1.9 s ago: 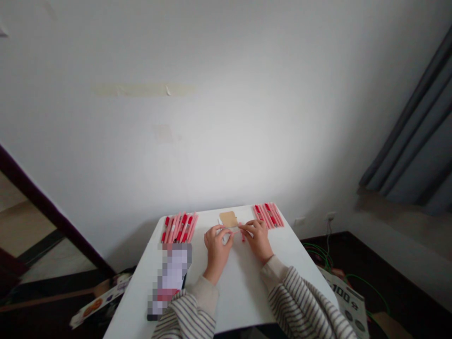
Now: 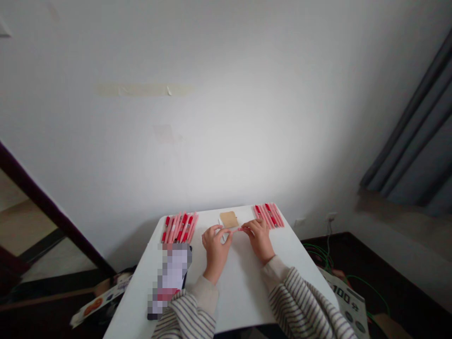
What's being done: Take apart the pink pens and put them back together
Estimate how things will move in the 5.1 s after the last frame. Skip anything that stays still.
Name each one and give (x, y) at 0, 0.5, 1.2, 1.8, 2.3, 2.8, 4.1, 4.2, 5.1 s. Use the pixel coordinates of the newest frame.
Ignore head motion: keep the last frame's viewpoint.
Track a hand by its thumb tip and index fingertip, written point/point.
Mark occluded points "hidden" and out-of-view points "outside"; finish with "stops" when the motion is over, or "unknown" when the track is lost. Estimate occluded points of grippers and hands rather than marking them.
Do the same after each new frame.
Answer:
pink pen barrel: (232, 230) (232, 230) (232, 232) (234, 227) (231, 228) (241, 232) (240, 226) stops
left hand: (230, 234)/(230, 232) (232, 235)/(231, 233) (233, 237)/(233, 233) (231, 237)/(231, 233) (229, 236)/(229, 233) (227, 236)/(227, 232) (224, 238)/(223, 236) stops

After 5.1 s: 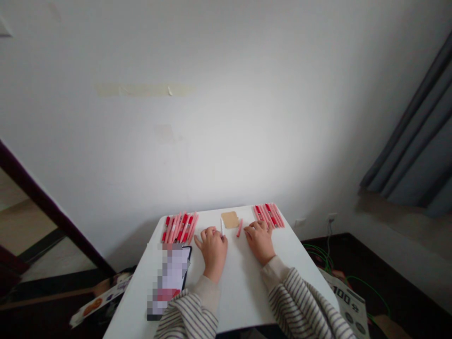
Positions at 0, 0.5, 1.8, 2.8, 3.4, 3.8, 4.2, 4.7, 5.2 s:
white pen refill: (222, 227) (222, 225) (231, 229) stops
left hand: (222, 237)/(222, 237) (220, 236)/(221, 236) (230, 235)/(231, 234) (219, 237)/(218, 232) (217, 234)/(218, 234) (217, 234)/(219, 234) (221, 233)/(223, 233) (221, 233)/(223, 232) (225, 234)/(227, 232)

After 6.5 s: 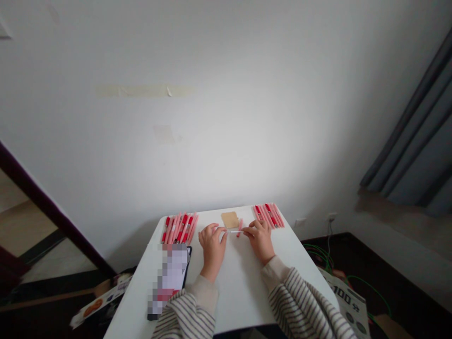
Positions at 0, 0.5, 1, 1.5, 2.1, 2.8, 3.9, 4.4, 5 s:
pink pen tip section: hidden hidden (214, 231) (218, 230) (222, 230) (225, 232) (228, 234) stops
left hand: (225, 234)/(226, 231) (222, 234)/(222, 230) (213, 235)/(210, 235) (216, 234)/(215, 232) (218, 234)/(219, 230) (221, 235)/(223, 231) (228, 235)/(229, 233) stops

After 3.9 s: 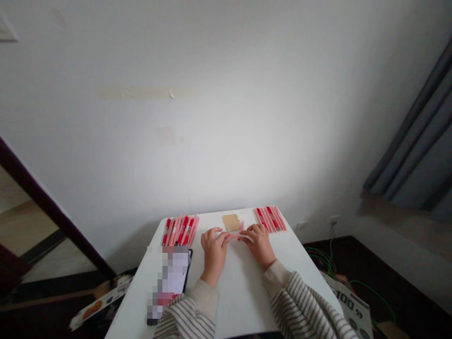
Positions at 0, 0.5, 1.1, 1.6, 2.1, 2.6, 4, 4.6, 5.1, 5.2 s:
pink pen barrel: (242, 228) (242, 228) (242, 228) (242, 228) (245, 236) (246, 238) (246, 232) (240, 235) stops
white pen refill: (236, 234) (236, 233) (236, 232) (233, 225) (232, 224) (233, 225) (234, 233) hidden hidden hidden
left hand: (228, 237)/(229, 235) (229, 238)/(229, 235) (227, 237)/(228, 235) (219, 234)/(219, 232) (219, 235)/(219, 233) (220, 234)/(220, 232) (227, 237)/(227, 234) stops

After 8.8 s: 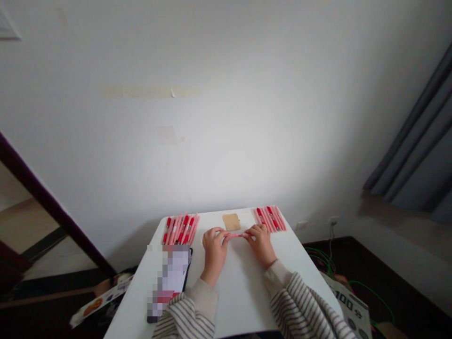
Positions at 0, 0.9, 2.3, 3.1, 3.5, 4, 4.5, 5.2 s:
pink pen barrel: (240, 234) (240, 234) (240, 236) (240, 235) (240, 234) (243, 231) (257, 230) (260, 232)
pink pen tip section: (228, 235) (227, 236) (227, 237) (228, 237) (227, 236) (230, 236) (247, 240) (248, 241)
left hand: (229, 236)/(230, 234) (229, 236)/(229, 235) (227, 236)/(228, 236) (227, 236)/(227, 236) (226, 235)/(227, 235) (231, 237)/(231, 236) (235, 248)/(232, 239) (234, 248)/(232, 239)
right hand: (243, 233)/(243, 234) (243, 234)/(243, 234) (244, 232)/(243, 234) (245, 231)/(244, 233) (243, 233)/(244, 231) (249, 228)/(250, 230) (270, 219)/(261, 223) (272, 220)/(264, 229)

